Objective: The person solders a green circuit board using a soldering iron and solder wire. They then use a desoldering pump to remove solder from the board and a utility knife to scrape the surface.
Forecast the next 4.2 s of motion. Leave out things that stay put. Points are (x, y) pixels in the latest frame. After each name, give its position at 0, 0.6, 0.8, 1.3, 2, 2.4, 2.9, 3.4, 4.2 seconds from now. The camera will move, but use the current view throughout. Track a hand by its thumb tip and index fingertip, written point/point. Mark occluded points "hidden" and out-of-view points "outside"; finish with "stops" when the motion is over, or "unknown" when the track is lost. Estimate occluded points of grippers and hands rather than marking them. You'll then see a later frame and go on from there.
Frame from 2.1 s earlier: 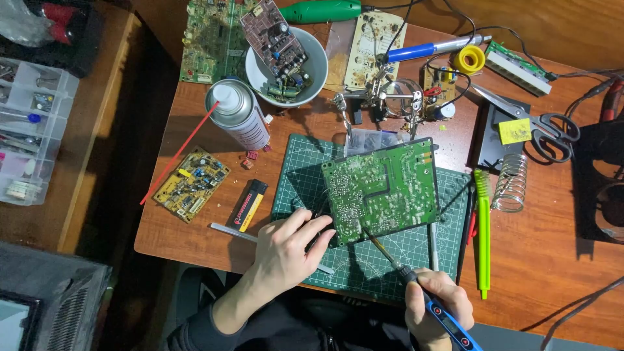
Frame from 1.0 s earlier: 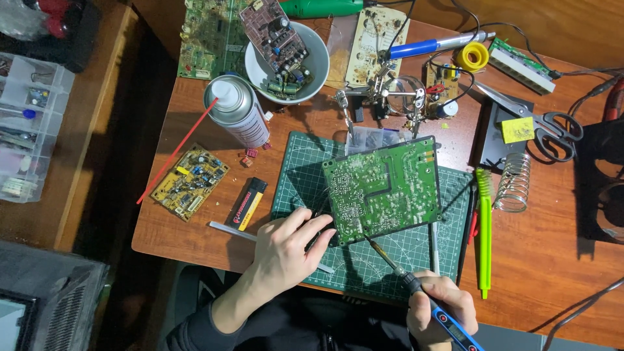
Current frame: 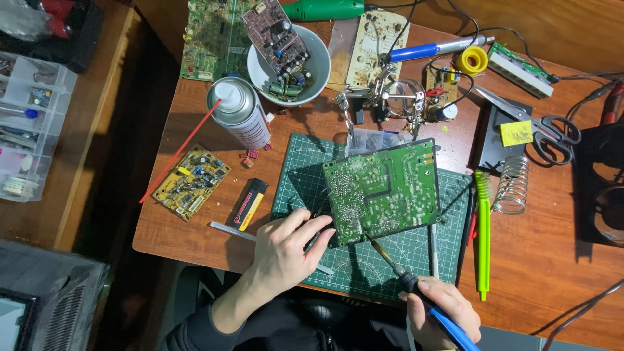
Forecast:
blue soldering iron with digital display: (429, 304) (426, 306) (424, 306) (426, 309) (445, 283) (453, 285) stops
right hand: (411, 295)/(421, 283) (406, 291)/(415, 283) (405, 291)/(413, 284) (407, 295)/(415, 288) (422, 273)/(433, 267) (432, 268)/(435, 264) stops

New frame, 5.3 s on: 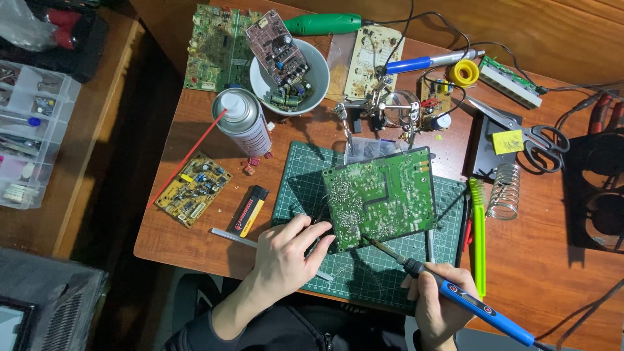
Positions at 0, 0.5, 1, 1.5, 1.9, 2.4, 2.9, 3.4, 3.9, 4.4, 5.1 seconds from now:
blue soldering iron with digital display: (446, 287) (444, 288) (444, 289) (444, 289) (443, 290) (444, 293) (441, 294) (441, 295) (438, 298) (433, 300) (422, 303)
right hand: (424, 270)/(428, 266) (422, 272)/(427, 267) (424, 272)/(429, 267) (424, 273)/(428, 268) (422, 274)/(426, 268) (426, 276)/(428, 273) (425, 277)/(425, 273) (425, 279)/(426, 275) (423, 283)/(430, 272) (410, 287)/(422, 279) (406, 288)/(416, 281)

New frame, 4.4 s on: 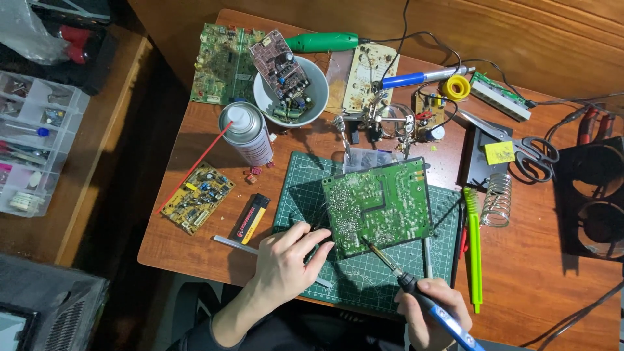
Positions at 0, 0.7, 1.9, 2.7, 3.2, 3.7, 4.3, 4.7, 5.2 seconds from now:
blue soldering iron with digital display: (430, 306) (419, 309) stops
right hand: (407, 293)/(419, 285) (404, 295)/(413, 287) (401, 297)/(408, 293) (403, 301)/(411, 297) (404, 298)/(412, 295) stops

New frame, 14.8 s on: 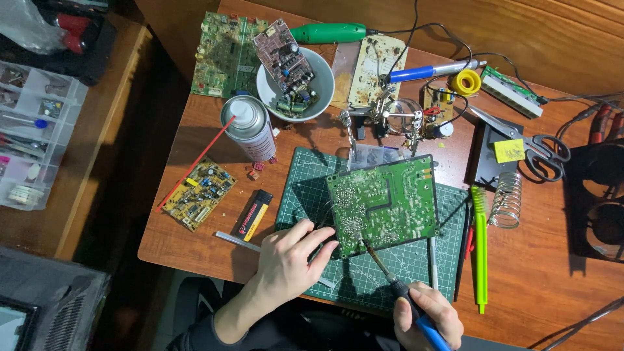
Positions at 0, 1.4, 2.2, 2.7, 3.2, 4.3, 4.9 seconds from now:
blue soldering iron with digital display: (416, 312) (417, 318) (412, 315) (411, 316) (413, 319) (421, 321) (459, 330)
left hand: (337, 243)/(333, 232) (320, 242)/(329, 233) (332, 244)/(335, 237) (333, 244)/(336, 237) (330, 241)/(335, 234) (338, 243)/(334, 238) (313, 247)/(329, 239)
right hand: (403, 299)/(414, 294) (404, 306)/(413, 301) (395, 303)/(406, 298) (396, 302)/(405, 295) (398, 306)/(406, 301) (412, 311)/(419, 301) (458, 323)/(461, 313)

